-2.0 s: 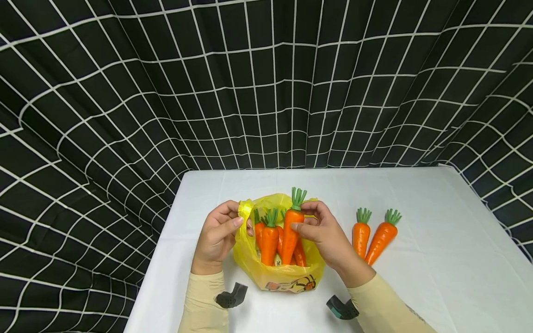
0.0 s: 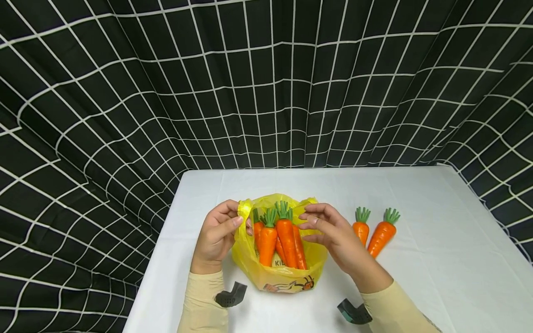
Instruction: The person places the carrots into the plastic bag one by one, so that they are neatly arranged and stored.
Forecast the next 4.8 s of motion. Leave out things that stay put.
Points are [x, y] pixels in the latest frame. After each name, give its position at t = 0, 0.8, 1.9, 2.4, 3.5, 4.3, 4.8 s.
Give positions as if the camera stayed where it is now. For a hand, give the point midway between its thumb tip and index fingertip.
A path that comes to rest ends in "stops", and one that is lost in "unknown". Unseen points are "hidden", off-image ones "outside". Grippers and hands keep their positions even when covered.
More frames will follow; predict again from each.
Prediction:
orange carrot with green top: [381, 237] [381, 237] [381, 237] [381, 237] [381, 237] [382, 238] [370, 234]
right hand: [312, 214] [333, 209] [373, 211] [393, 213] [426, 216] [407, 215] [387, 216]

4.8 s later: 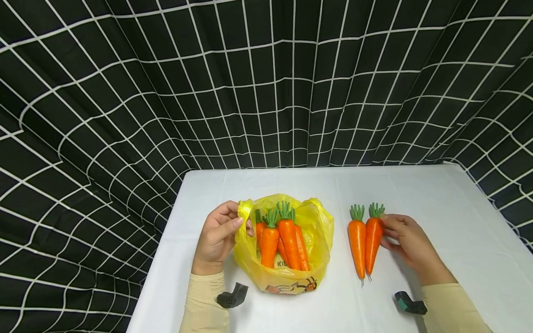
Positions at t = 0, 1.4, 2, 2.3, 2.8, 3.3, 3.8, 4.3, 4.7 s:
orange carrot with green top: [373, 237] [372, 232] [372, 231] [380, 231] [395, 232] [392, 232] [384, 227] [373, 225] [362, 226]
right hand: [391, 216] [379, 223] [378, 222] [386, 222] [404, 222] [403, 222] [397, 216] [387, 214] [379, 215]

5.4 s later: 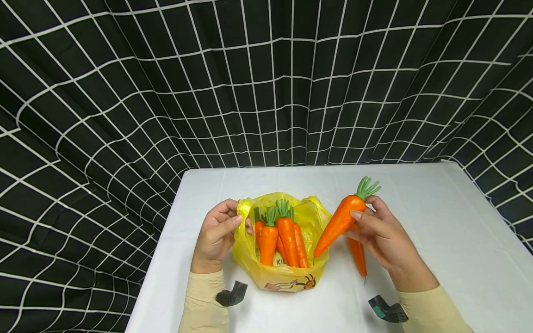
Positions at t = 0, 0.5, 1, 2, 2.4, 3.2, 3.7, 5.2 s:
orange carrot with green top: [343, 217] [328, 217] [316, 218] [287, 226] [280, 227] [272, 233] [262, 236] [262, 236]
right hand: [360, 207] [343, 207] [329, 208] [303, 216] [293, 218] [282, 224] [285, 225] [306, 212]

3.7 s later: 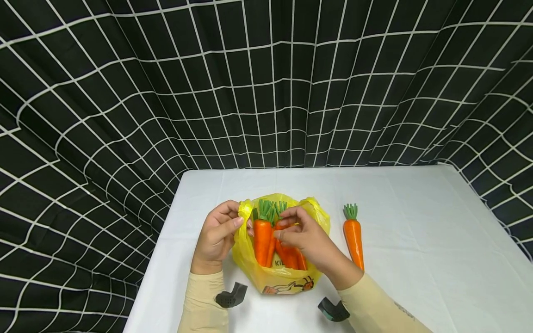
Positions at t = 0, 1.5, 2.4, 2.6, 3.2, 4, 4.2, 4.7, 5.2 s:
right hand: [284, 226] [305, 213] [336, 205] [342, 202] [366, 203] [380, 208] [380, 210] [369, 215] [353, 218]

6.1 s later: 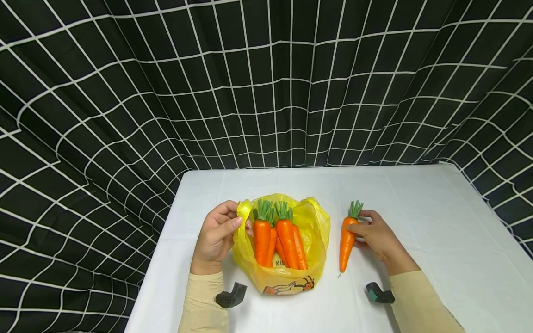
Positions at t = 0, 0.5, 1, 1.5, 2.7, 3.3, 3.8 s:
orange carrot with green top: [348, 236] [353, 234] [356, 228] [358, 224] [345, 222] [330, 219] [321, 215]
right hand: [358, 220] [364, 218] [368, 216] [371, 211] [358, 207] [344, 204] [334, 197]

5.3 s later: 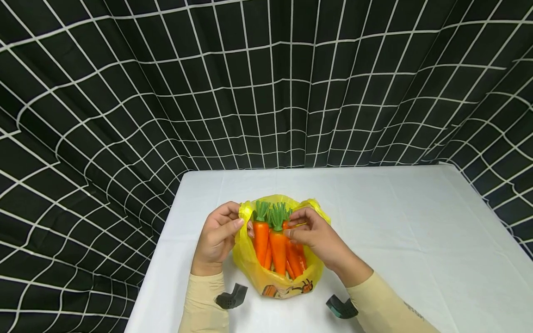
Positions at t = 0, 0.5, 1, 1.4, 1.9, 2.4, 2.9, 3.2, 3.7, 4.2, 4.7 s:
yellow plastic bag with duck print: [280, 253] [281, 253] [281, 253] [281, 253] [281, 253] [283, 250] [290, 239] [298, 244] [306, 237] [323, 243] [325, 242]
orange carrot with green top: [291, 250] [291, 250] [291, 250] [291, 250] [291, 250] [300, 239] hidden hidden hidden hidden hidden
orange carrot with green top: [261, 238] [261, 238] [261, 238] [261, 238] [261, 238] [263, 235] [268, 225] [276, 226] [278, 222] [290, 227] [290, 228]
orange carrot with green top: [278, 245] [279, 246] [279, 246] [279, 246] [279, 246] [281, 242] [288, 226] [293, 215] [314, 211] [326, 223] [324, 227]
left hand: [248, 219] [249, 219] [249, 219] [248, 219] [249, 219] [245, 216] [234, 195] [226, 186] [229, 184] [260, 197] [260, 206]
right hand: [294, 226] [309, 219] [325, 209] [333, 203] [318, 212] [329, 209] [361, 190] [378, 184] [393, 179] [393, 191] [395, 196]

